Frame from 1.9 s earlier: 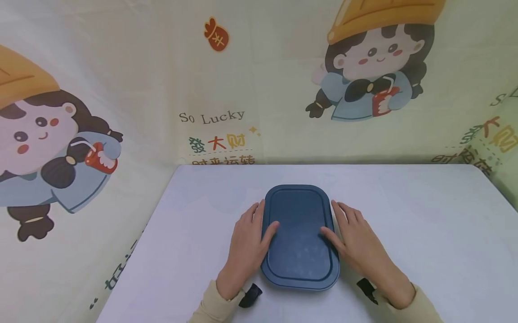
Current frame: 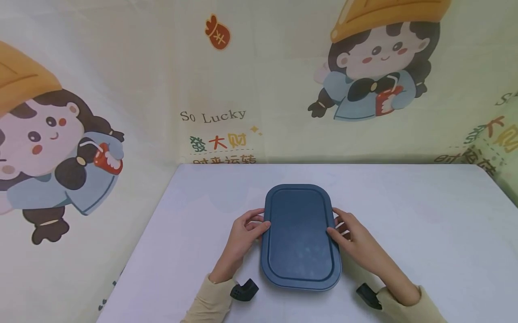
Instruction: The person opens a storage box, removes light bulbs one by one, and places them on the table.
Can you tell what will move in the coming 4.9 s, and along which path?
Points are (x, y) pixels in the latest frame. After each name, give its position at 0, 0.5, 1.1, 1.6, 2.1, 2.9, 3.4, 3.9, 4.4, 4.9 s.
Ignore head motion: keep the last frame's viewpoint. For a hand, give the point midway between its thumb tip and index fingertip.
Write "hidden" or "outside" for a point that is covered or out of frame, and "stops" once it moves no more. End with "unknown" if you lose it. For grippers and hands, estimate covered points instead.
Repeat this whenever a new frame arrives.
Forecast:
dark blue box lid: (300, 235) (299, 232) (302, 234) (300, 233) (292, 231) (276, 230) (260, 227) (248, 227) (237, 227) (228, 228)
left hand: (267, 219) (267, 216) (269, 218) (267, 215) (259, 214) (243, 214) (228, 212) (217, 213) (207, 214) (199, 214)
right hand: (331, 219) (329, 217) (335, 220) (335, 219) (328, 218) (311, 216) (293, 214) (279, 215) (270, 215) (259, 216)

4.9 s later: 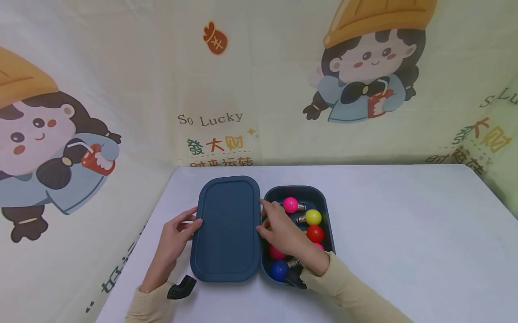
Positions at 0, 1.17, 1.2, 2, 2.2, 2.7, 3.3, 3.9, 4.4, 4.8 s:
dark blue box lid: (227, 228) (215, 231) (215, 231) (211, 234) stops
left hand: (198, 215) (189, 221) (189, 222) (186, 226) (184, 229) (185, 229) (196, 224) (217, 219) (237, 217) (250, 220)
right hand: (257, 216) (239, 221) (238, 222) (235, 230) (233, 233) (232, 234) (233, 233) (258, 232) (277, 226) (289, 223)

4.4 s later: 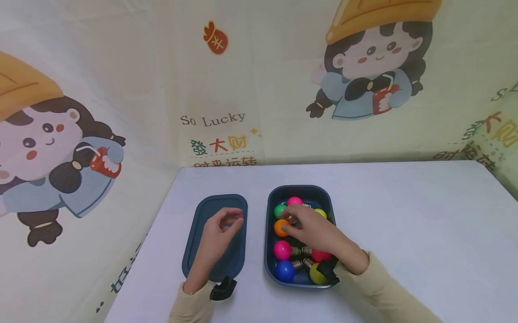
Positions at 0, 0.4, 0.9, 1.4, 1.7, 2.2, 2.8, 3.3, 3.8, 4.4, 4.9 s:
pink light bulb: (295, 203) (295, 203) (295, 203) (295, 203) (295, 203) (295, 205) (295, 205) (295, 204) (293, 202) (298, 200) (308, 196)
left hand: (241, 218) (254, 220) (264, 223) (268, 224) stops
right hand: (281, 226) (293, 223) (299, 216) (299, 207) (297, 204) (295, 203) (293, 206) (292, 205) (292, 203) (298, 201) (306, 198)

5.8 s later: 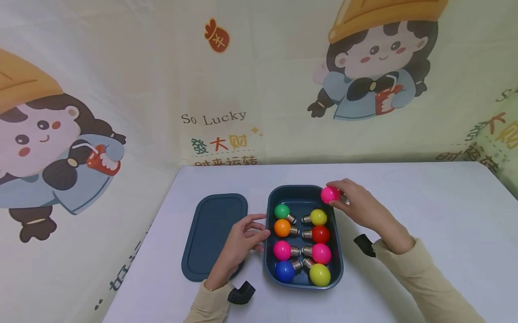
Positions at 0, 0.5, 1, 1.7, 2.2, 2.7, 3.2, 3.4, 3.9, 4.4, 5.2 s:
pink light bulb: (330, 195) (338, 193) (338, 193) (340, 198) (340, 201) (344, 206) stops
right hand: (331, 198) (339, 196) (339, 197) (341, 201) (340, 198) (331, 195) (313, 196) (307, 200) (294, 205) (285, 210) (282, 212)

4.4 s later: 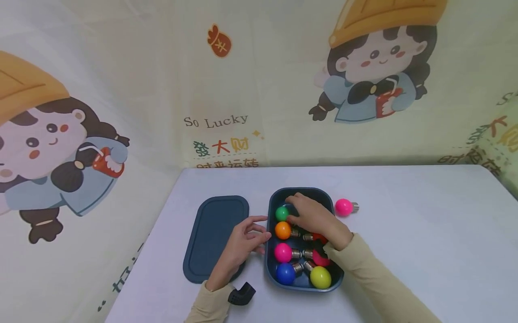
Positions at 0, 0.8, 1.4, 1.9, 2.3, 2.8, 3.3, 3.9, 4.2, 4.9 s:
green light bulb: (282, 214) (283, 213) (283, 213) (286, 211) (292, 208) (307, 204) (321, 198) (333, 203) (339, 206) (346, 213)
right hand: (286, 212) (283, 214) (283, 213) (286, 212) (293, 210) (310, 207) (323, 201) (337, 207) (342, 210) (350, 218)

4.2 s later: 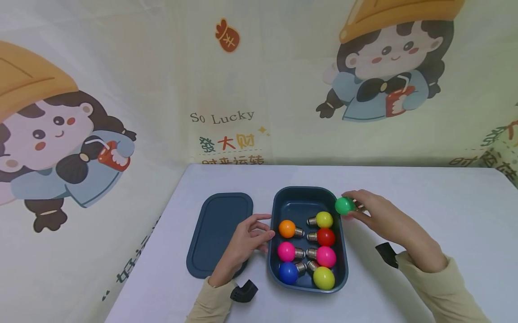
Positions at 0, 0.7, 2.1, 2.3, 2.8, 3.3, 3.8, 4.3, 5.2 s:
green light bulb: (345, 206) (352, 214) (353, 222) stops
right hand: (348, 210) (355, 219) (357, 227) (356, 225) (346, 217) (331, 214) (316, 216) (303, 222) (285, 224)

